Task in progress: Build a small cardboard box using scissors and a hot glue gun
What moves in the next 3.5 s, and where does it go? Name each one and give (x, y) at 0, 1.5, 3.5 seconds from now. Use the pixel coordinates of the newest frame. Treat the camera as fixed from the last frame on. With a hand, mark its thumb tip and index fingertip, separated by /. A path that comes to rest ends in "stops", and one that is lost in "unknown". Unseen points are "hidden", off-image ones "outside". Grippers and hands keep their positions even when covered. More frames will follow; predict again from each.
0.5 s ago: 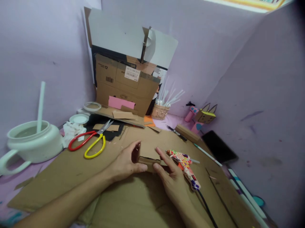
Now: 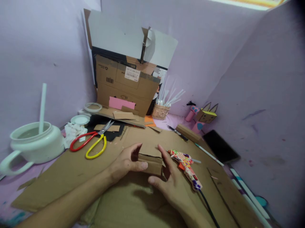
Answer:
small cardboard box: (151, 160) (158, 167) (167, 168)
scissors with red and yellow handles: (96, 139) (97, 140) (132, 169)
left hand: (149, 166)/(151, 145) (99, 141)/(101, 134) (121, 165)/(139, 159)
right hand: (148, 175)/(157, 147) (154, 176)/(159, 147) (159, 194)/(158, 151)

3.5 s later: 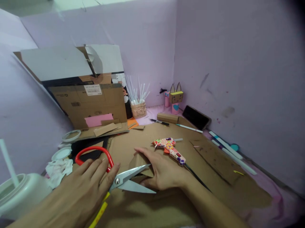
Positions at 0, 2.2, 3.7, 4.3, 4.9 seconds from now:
small cardboard box: (144, 163) (137, 164) (133, 165) (134, 164) (133, 163)
scissors with red and yellow handles: (107, 180) (79, 161) (80, 168) stops
left hand: (97, 181)/(118, 167) (80, 158)/(83, 159) (129, 174)/(127, 151) (132, 176)/(127, 152) (132, 178)/(123, 149)
right hand: (142, 188)/(134, 151) (137, 177)/(137, 146) (135, 170)/(134, 158) (135, 173)/(134, 152) (135, 172)/(135, 152)

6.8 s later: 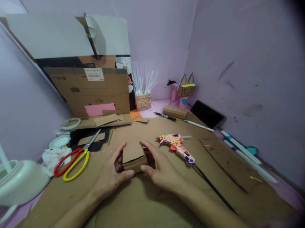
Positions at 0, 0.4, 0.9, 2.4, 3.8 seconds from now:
small cardboard box: (134, 156) (134, 157) (134, 158) (136, 165) (136, 162)
left hand: (135, 168)/(126, 142) (134, 171)/(127, 144) (134, 170)/(127, 144) (128, 162)/(131, 148) (134, 179)/(130, 148)
right hand: (143, 167)/(140, 142) (139, 166)/(138, 146) (140, 166)/(138, 147) (139, 168)/(138, 150) (171, 156)/(174, 145)

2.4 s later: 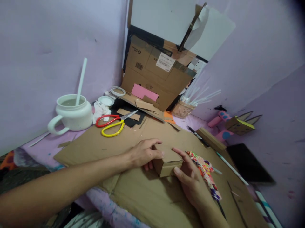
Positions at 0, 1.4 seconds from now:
left hand: (165, 154)/(163, 143) (158, 170)/(168, 144)
right hand: (175, 167)/(173, 150) (202, 176)/(206, 168)

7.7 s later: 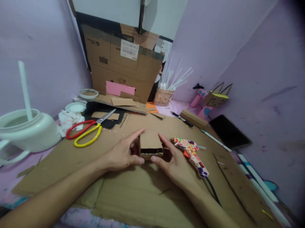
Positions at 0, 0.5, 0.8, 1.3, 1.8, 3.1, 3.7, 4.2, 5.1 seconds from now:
left hand: (145, 161)/(144, 129) (145, 157)/(145, 130) (145, 157)/(145, 131) (147, 155)/(146, 132) (147, 156)/(146, 133) (137, 158)/(148, 134) (133, 159)/(148, 134) (134, 158)/(148, 134) (142, 157)/(149, 134)

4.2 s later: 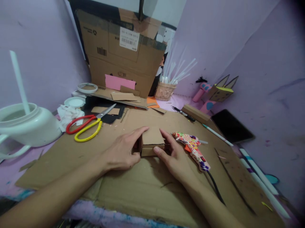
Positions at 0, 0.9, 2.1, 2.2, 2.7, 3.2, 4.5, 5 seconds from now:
left hand: (135, 152)/(149, 129) (144, 151)/(150, 129) (143, 152)/(150, 130) (143, 152)/(150, 129) (143, 152)/(153, 135) (143, 152)/(153, 136) (138, 148)/(142, 131) (137, 146)/(140, 128)
right hand: (155, 146)/(158, 129) (156, 149)/(156, 130) (155, 150)/(156, 132) (156, 150)/(156, 132) (162, 150)/(157, 138) (162, 150)/(157, 138) (159, 153)/(157, 139) (155, 148)/(159, 130)

